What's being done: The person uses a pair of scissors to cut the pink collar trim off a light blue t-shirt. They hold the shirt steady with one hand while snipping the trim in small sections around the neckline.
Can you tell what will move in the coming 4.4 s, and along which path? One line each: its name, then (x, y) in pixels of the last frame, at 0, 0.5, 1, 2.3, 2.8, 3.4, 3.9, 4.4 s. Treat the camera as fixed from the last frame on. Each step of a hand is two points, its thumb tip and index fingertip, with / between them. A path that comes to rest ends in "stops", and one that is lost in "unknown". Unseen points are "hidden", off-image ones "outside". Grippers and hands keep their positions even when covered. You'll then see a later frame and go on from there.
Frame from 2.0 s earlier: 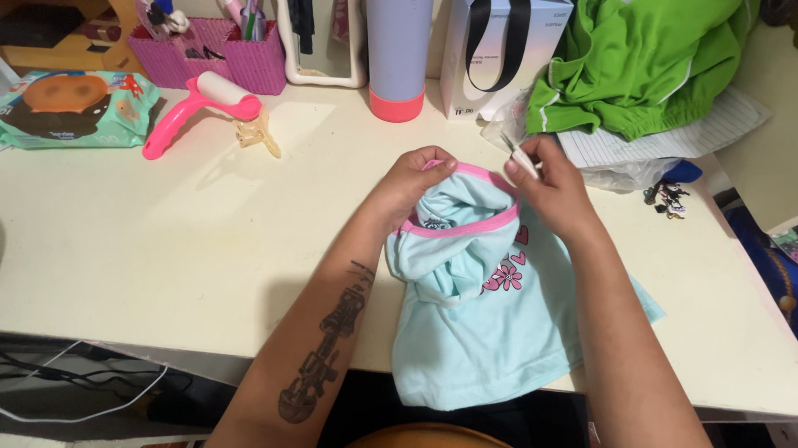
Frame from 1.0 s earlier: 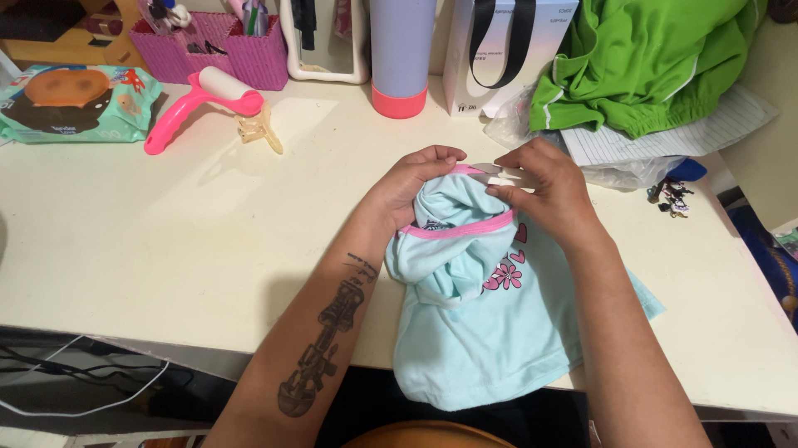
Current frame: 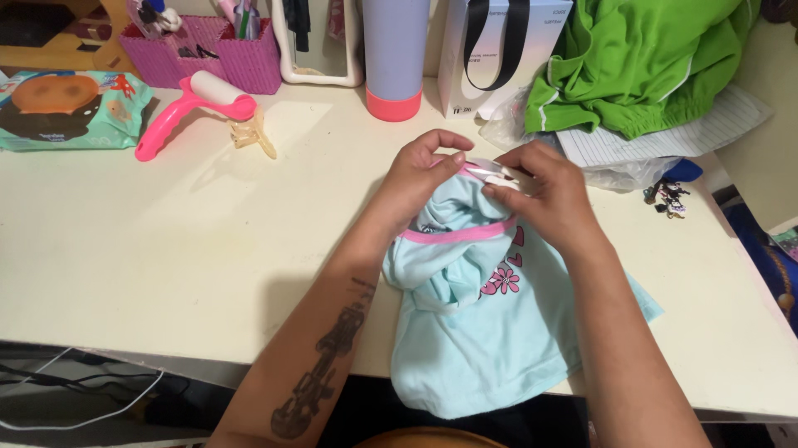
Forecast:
light blue t-shirt with pink trim: (487, 296) (478, 285) stops
white thread snip scissors: (497, 175) (542, 178) (505, 186) (495, 211) (525, 189) (507, 195) stops
left hand: (466, 161)/(471, 146) (472, 180)/(481, 128) (468, 186)/(477, 142) (462, 181)/(467, 143) (471, 190)/(472, 185) (479, 206)/(487, 203) stops
right hand: (487, 192)/(502, 167) (523, 199)/(535, 166) (501, 204)/(511, 173) (495, 232)/(490, 205) (514, 213)/(516, 186) (496, 213)/(503, 184) stops

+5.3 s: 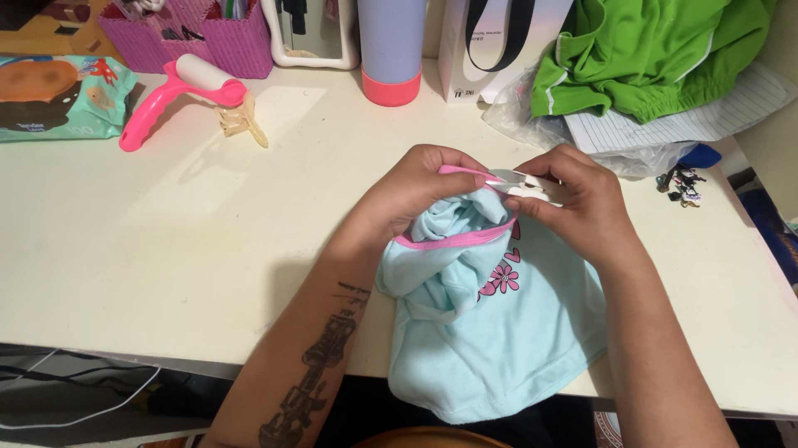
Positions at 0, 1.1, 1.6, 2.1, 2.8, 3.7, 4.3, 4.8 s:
light blue t-shirt with pink trim: (486, 296) (487, 291) (498, 277) (500, 281) (501, 283) (500, 283) (500, 282) (508, 275)
white thread snip scissors: (524, 185) (510, 217) (563, 160) (528, 177) (512, 185) (512, 185) (516, 193) (523, 198)
left hand: (481, 182)/(489, 180) (466, 150)/(475, 155) (447, 133)/(445, 138) (459, 151)/(457, 134) (471, 171)/(483, 148) (467, 168)/(479, 146) (457, 156)/(466, 137) (424, 127)/(431, 121)
right hand: (509, 204)/(521, 176) (500, 242)/(492, 210) (545, 181)/(566, 157) (508, 192)/(526, 160) (503, 202)/(518, 169) (504, 203)/(519, 173) (495, 217)/(498, 186) (507, 213)/(514, 205)

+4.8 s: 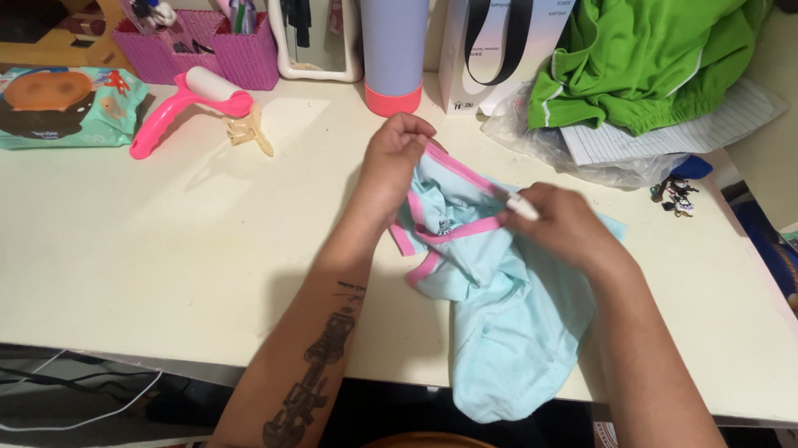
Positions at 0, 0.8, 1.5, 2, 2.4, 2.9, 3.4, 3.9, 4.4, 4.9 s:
light blue t-shirt with pink trim: (505, 280) (525, 281) (522, 283) (519, 285) (520, 285) (521, 285) (519, 285) (516, 288) stops
white thread snip scissors: (520, 205) (585, 168) (513, 193) (506, 193) (506, 191) (509, 190) (509, 213) (522, 208) (516, 202) (511, 205)
left hand: (424, 137)/(431, 131) (463, 193)/(462, 189) (464, 190)/(476, 188) (467, 185)/(478, 188) (465, 179)/(480, 182) (464, 177)/(479, 180) (440, 158)/(445, 165) (479, 192)/(482, 187) (480, 207)/(488, 201) (476, 212)/(488, 205)
right hand: (504, 220)/(511, 212) (572, 196)/(563, 170) (507, 212)/(515, 177) (499, 209)/(508, 179) (499, 206)/(511, 181) (504, 205)/(513, 182) (500, 237)/(502, 214) (508, 231)/(504, 204) (507, 223)/(504, 187) (507, 226)/(501, 189)

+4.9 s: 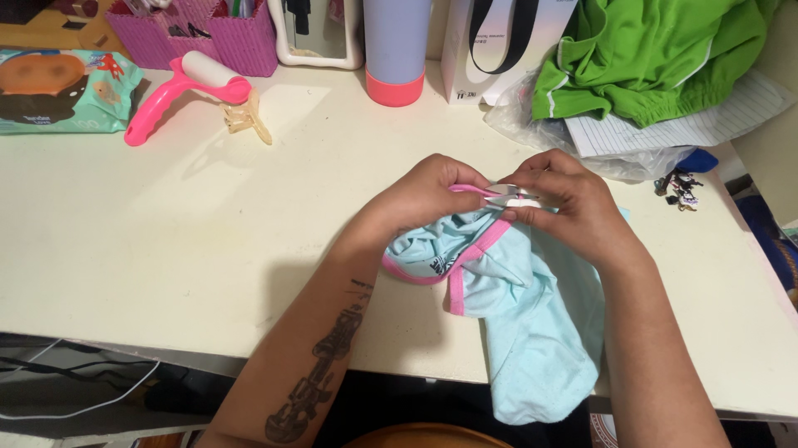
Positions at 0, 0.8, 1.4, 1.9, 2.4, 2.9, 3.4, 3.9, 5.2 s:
light blue t-shirt with pink trim: (517, 284) (518, 286) (516, 283) (517, 284) (518, 284) (518, 284) (517, 281) (529, 275) (546, 257)
white thread snip scissors: (516, 197) (513, 194) (516, 190) (513, 189) (514, 189) (514, 189) (516, 197) (529, 199) (582, 180)
left hand: (480, 204)/(492, 196) (482, 202)/(493, 197) (479, 196)/(479, 190) (480, 194)/(485, 190) (478, 174)/(487, 187) (479, 175)/(489, 188) (464, 166)/(463, 154) (494, 159)/(508, 176) (465, 180)/(458, 176)
right hand: (511, 219)/(506, 180) (509, 215)/(508, 183) (511, 211)/(511, 177) (510, 209)/(512, 176) (510, 207)/(513, 177) (508, 206)/(515, 180) (513, 219)/(507, 195) (530, 218)/(511, 195) (571, 183)/(565, 168)

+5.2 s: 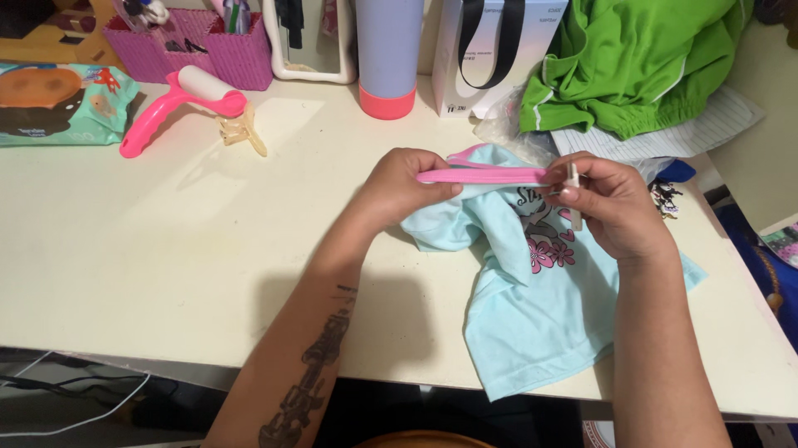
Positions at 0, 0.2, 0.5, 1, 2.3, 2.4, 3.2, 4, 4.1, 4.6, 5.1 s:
white thread snip scissors: (572, 189) (562, 186) (553, 191) (539, 190) (507, 199) (506, 199) (524, 193) (514, 198) (503, 202) (499, 212) (555, 166)
left hand: (460, 188)/(453, 185) (470, 202)/(458, 186) (460, 179)/(455, 169) (472, 185)/(470, 180) (467, 201)/(489, 208) (464, 203)/(489, 208) (479, 200)/(484, 197) (469, 183)/(462, 172) (472, 183)/(465, 173) (461, 168)/(452, 158) (513, 244)/(520, 238)
right hand: (562, 193)/(557, 178) (548, 202)/(544, 177) (541, 212)/(533, 183) (522, 211)/(521, 185) (501, 215)/(499, 185) (500, 215)/(499, 187) (512, 212)/(511, 182) (502, 218)/(503, 185) (494, 221)/(498, 185) (486, 227)/(486, 193) (535, 177)/(545, 157)

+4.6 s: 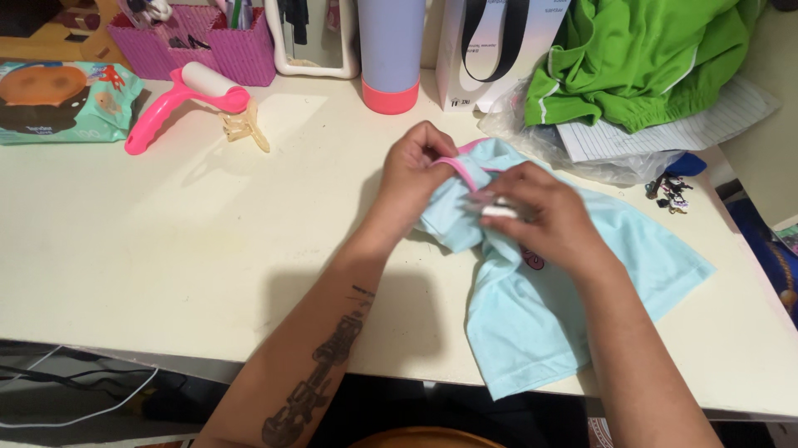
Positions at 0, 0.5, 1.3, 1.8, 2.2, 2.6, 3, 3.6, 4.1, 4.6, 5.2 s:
white thread snip scissors: (499, 208) (555, 161) (510, 186) (507, 178) (509, 177) (509, 177) (519, 179) (523, 178) (509, 185) stops
left hand: (461, 164)/(451, 154) (514, 240)/(521, 234) (447, 148)/(455, 156) (457, 152)/(464, 164) (457, 151)/(465, 161) (458, 152)/(467, 161) (466, 166)/(468, 161) (467, 176)/(469, 156) (470, 169)/(475, 174) stops
right hand: (486, 223)/(486, 189) (536, 172)/(546, 152) (499, 203)/(511, 171) (504, 192)/(515, 165) (506, 189)/(516, 169) (506, 190)/(516, 172) (502, 194)/(514, 165) (503, 193)/(512, 163) (505, 202)/(508, 169) stops

